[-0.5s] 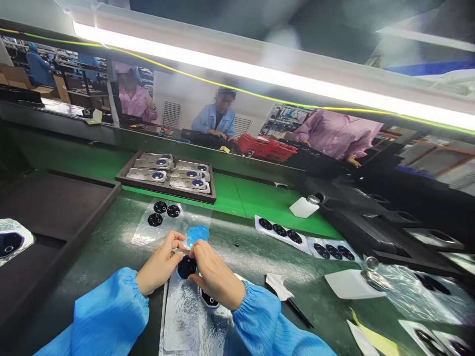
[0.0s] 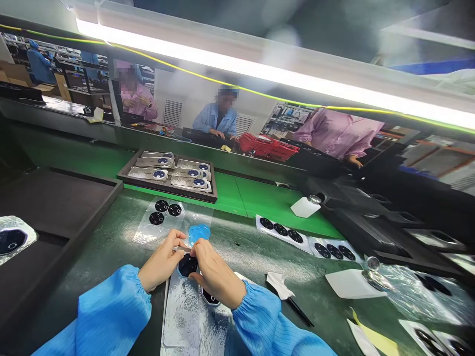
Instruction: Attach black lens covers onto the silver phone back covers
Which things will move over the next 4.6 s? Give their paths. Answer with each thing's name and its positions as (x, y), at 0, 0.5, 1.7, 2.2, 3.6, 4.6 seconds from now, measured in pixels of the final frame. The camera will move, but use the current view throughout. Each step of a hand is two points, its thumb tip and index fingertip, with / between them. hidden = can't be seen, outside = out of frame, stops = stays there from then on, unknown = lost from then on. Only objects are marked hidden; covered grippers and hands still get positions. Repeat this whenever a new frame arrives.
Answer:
silver phone back cover: (183, 305) (182, 305) (181, 305) (181, 305) (181, 304) (176, 290)
black lens cover: (189, 265) (188, 264) (188, 265) (188, 265) (188, 264) (188, 250)
left hand: (183, 251)/(187, 241) (183, 251)/(186, 242) (183, 253)/(185, 244) (182, 253)/(185, 245) (184, 249)/(185, 242) (183, 234)/(199, 240)
right hand: (196, 273)/(191, 261) (196, 273)/(190, 262) (197, 274)/(192, 263) (198, 274)/(192, 265) (197, 273)/(190, 260) (194, 252)/(192, 249)

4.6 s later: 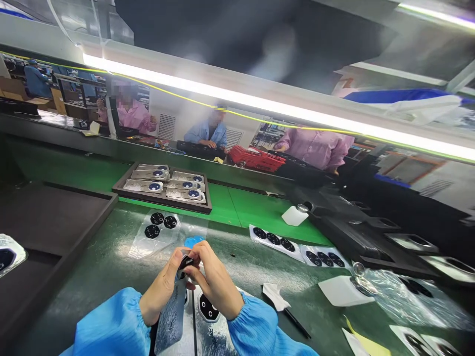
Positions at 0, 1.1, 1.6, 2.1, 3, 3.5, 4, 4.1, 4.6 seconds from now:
left hand: (180, 248)/(196, 253) (179, 247)/(192, 244) (180, 247)/(192, 242) unknown
right hand: (191, 266)/(190, 262) (187, 254)/(191, 262) (188, 254)/(192, 261) (191, 277)/(184, 260) (193, 282)/(185, 261) (193, 283)/(187, 263) (191, 282)/(184, 265) (191, 281)/(184, 266) (188, 279)/(183, 275)

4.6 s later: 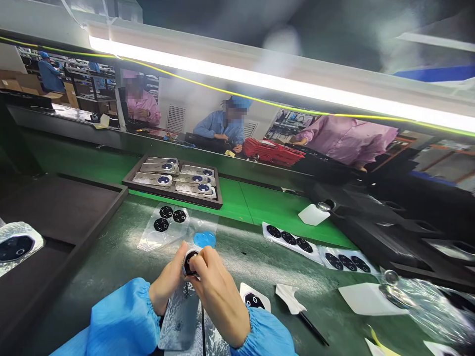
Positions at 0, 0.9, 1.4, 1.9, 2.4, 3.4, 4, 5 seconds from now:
black lens cover: (192, 263) (192, 258) (192, 259) (191, 260) (192, 260) (193, 265) (194, 274) (193, 277)
left hand: (188, 243)/(209, 260) (180, 238)/(207, 262) (182, 239)/(205, 260) (184, 237)/(211, 256) (182, 238)/(208, 257) (183, 254)/(186, 242) (188, 289)/(193, 266) (184, 293)/(193, 267)
right hand: (197, 275)/(192, 271) (202, 277)/(194, 248) (201, 267)/(194, 251) (205, 266)/(191, 250) (204, 264)/(190, 246) (205, 273)/(190, 254) (208, 280)/(191, 259) (210, 284)/(189, 263)

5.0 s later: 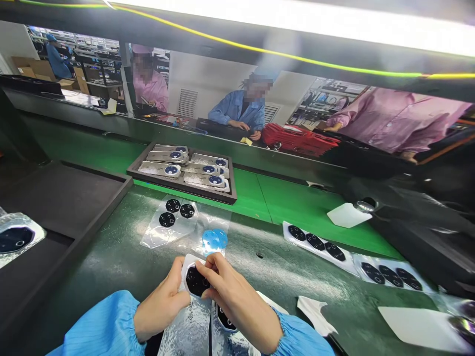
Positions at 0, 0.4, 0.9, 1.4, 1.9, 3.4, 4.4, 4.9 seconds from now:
silver phone back cover: (189, 319) (187, 319) (186, 317) (184, 316) (179, 306) (185, 317) (126, 314) hidden
black lens cover: (198, 280) (197, 281) (197, 280) (196, 279) (190, 269) (195, 277) (157, 286) (83, 262)
left hand: (187, 297)/(199, 269) (191, 267)/(201, 265) (194, 273)/(200, 268) (194, 275)/(198, 268) (191, 262)/(191, 259) (199, 290)/(203, 268) (122, 314)/(126, 306) unknown
right hand: (217, 288)/(194, 265) (210, 285)/(194, 267) (207, 286)/(195, 267) (202, 292)/(196, 267) (206, 262)/(201, 246) (203, 279)/(203, 270) unknown

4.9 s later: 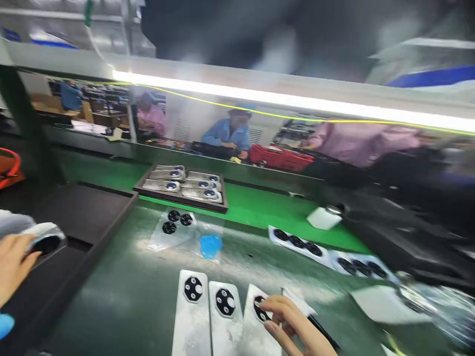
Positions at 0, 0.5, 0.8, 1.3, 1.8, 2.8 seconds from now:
black lens cover: (108, 258) (53, 242) stops
silver phone back cover: (191, 318) (191, 318) (191, 318) (190, 311) (187, 310) (195, 299)
black lens cover: (186, 220) (186, 220) (186, 220) (186, 220) (187, 220) (228, 221)
right hand: (270, 320)/(261, 312) (255, 263)/(250, 262) (220, 239)/(221, 236) (184, 218)/(186, 212) (185, 222)/(186, 215) (228, 226)/(222, 217)

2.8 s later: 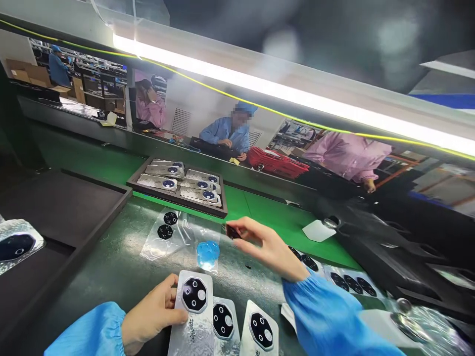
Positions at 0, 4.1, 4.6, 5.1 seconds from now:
silver phone back cover: (191, 324) (202, 307) stops
black lens cover: (233, 232) hidden hidden (235, 305)
left hand: (191, 321)/(192, 292) (200, 300)/(202, 284) stops

